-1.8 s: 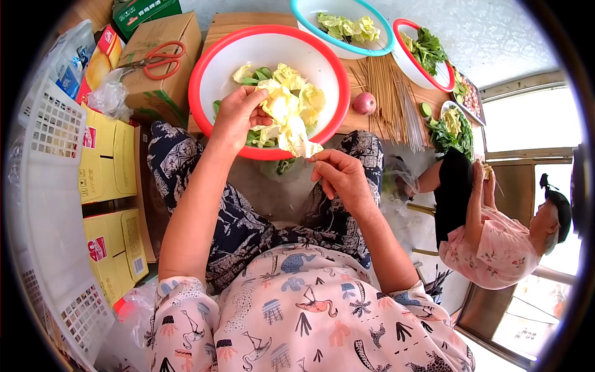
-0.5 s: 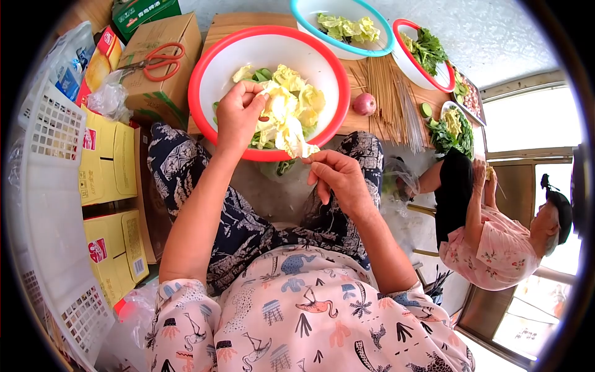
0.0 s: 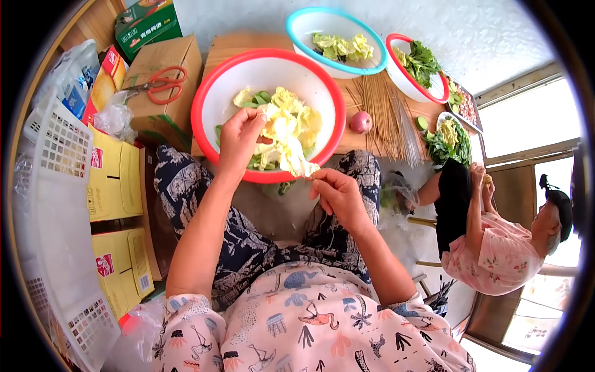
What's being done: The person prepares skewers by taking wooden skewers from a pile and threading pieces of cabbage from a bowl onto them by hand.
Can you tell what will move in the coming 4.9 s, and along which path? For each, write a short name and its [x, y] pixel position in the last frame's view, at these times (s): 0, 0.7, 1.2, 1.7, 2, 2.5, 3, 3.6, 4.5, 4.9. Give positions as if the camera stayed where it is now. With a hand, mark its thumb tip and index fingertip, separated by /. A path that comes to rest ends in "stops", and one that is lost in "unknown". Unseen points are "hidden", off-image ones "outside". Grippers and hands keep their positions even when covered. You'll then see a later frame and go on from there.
skewer loaded with cabbage: [288, 146] [289, 147] [287, 147] [285, 146] [282, 141] [270, 135] [270, 135] [274, 134] [257, 131] [284, 96]
left hand: [263, 115]/[267, 118] [262, 118]/[268, 122] [261, 118]/[267, 122] [263, 119]/[268, 123] [266, 112]/[268, 107] [263, 114]/[260, 102] [266, 115]/[263, 103] [272, 123]/[269, 110] [251, 113]/[247, 101] [246, 108]/[250, 104]
right hand: [318, 183]/[310, 181] [317, 182]/[311, 181] [314, 180]/[309, 177] [307, 177]/[304, 181] [303, 169]/[298, 170] [299, 179]/[293, 179] [297, 174]/[289, 175] [297, 172]/[289, 174] [302, 185]/[302, 179] [335, 151]/[334, 149]

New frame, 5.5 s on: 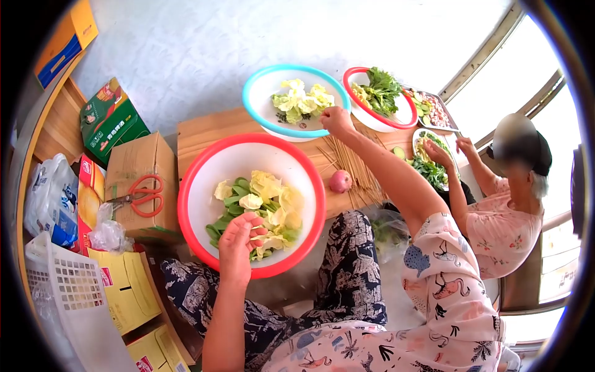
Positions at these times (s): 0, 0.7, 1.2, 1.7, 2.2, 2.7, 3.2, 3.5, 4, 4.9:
left hand: [246, 224]/[252, 216] [250, 224]/[258, 218] [253, 221]/[259, 216] [255, 221]/[261, 216] [257, 231]/[259, 223] [283, 267]/[286, 260] [291, 266]/[293, 260] [292, 268]/[295, 262] [297, 270]/[299, 264] [339, 270]/[343, 264]
right hand: [321, 118]/[320, 119] [313, 120]/[313, 118] [304, 121]/[302, 121] [340, 127]/[340, 128] [385, 190]/[384, 190] [378, 186]/[378, 186] [376, 186]/[376, 186] [379, 186]/[377, 185] [378, 186]/[379, 187] [348, 306]/[348, 307]

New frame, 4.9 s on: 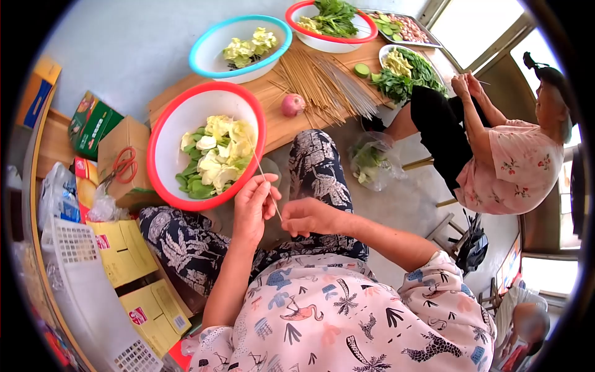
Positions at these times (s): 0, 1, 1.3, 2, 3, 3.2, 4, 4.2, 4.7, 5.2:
wooden skewer: [267, 184] [251, 137] [253, 126] [228, 125] [223, 143] [224, 150] [242, 155] [242, 175] [243, 182] [243, 182]
small pale cabbage leaf: [206, 142] [206, 142] [208, 142] [200, 131] [209, 151] [204, 149] [209, 147] [204, 145] stops
left hand: [266, 183]/[274, 178] [188, 165]/[192, 161] [204, 147]/[203, 141] [195, 141]/[192, 134] [203, 149]/[202, 143] [202, 146]/[200, 143] [200, 148]/[199, 142] [195, 149]/[193, 144] [191, 149]/[188, 144] [189, 148]/[189, 142]
right hand: [286, 225]/[289, 227] [238, 100]/[229, 108] [242, 96]/[232, 103] [223, 124]/[222, 130] [213, 142]/[217, 145] [208, 147]/[215, 148] [227, 135]/[224, 141] [230, 163]/[228, 172] [230, 173]/[229, 179] [231, 173]/[230, 179]

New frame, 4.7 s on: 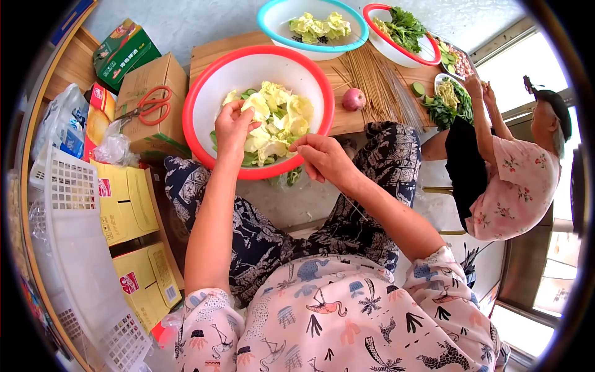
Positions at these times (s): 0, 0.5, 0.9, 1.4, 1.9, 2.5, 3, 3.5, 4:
wooden skewer: [312, 162] [311, 162] [309, 163] [304, 164] [300, 164] [295, 156] stops
small pale cabbage leaf: [256, 108] [258, 111] [258, 114] [257, 112] [258, 115] [259, 122] stops
left hand: [253, 108]/[248, 102] [253, 105]/[252, 100] [252, 106]/[252, 103] [252, 105]/[251, 104] [251, 108]/[249, 107] [247, 111]/[248, 110] [247, 112]/[248, 113] [246, 114]/[249, 110] [245, 118]/[248, 111]
right hand: [303, 149]/[295, 154] [302, 149]/[295, 154] [299, 152]/[292, 156] [292, 152]/[288, 157] [289, 155]/[286, 157] [292, 154]/[286, 156] [295, 157]/[285, 156] stops

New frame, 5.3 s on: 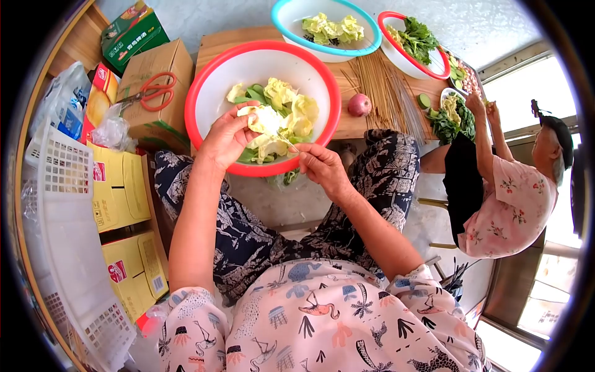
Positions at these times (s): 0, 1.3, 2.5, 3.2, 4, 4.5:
wooden skewer: [299, 153] [295, 153] [301, 156] [355, 129] [353, 127] [339, 150]
small pale cabbage leaf: [264, 120] [270, 123] [282, 125] [352, 97] [354, 96] [336, 100]
large pale cabbage leaf: hidden hidden [289, 94] [290, 93] [277, 88] [323, 132]
left hand: [252, 114]/[258, 103] [263, 115]/[266, 103] [274, 119]/[276, 108] [291, 100]/[288, 96] [262, 82]/[265, 79] [304, 134]/[316, 129]
right hand: [302, 154]/[292, 150] [296, 152]/[287, 149] [300, 152]/[293, 150] [358, 128]/[348, 125] [354, 127]/[347, 124] [349, 113]/[332, 118]

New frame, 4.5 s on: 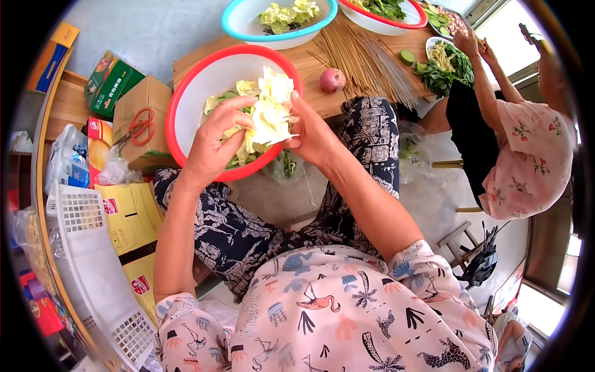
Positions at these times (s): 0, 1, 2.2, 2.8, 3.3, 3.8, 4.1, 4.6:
wooden skewer: [295, 135] [284, 138] [276, 130] [278, 127] [275, 129] [287, 126] [287, 129] [284, 134]
small pale cabbage leaf: [276, 87] [271, 93] [259, 100] [263, 94] [256, 101] [269, 103] [269, 104] [269, 108]
large pale cabbage leaf: [267, 124] [258, 132] [255, 141] [251, 140] [245, 142] [252, 140] stops
left hand: [243, 132]/[248, 125] [238, 131]/[250, 123] [260, 148]/[249, 130] [260, 148]/[253, 135] [258, 148]/[251, 136] [261, 146]/[254, 139] stops
right hand: [294, 94]/[279, 106] [277, 109]/[275, 119] [266, 134]/[270, 133] [270, 124]/[272, 127] [268, 137]/[268, 134] [273, 130]/[276, 128] [271, 134]/[276, 135] [269, 138]/[276, 142]

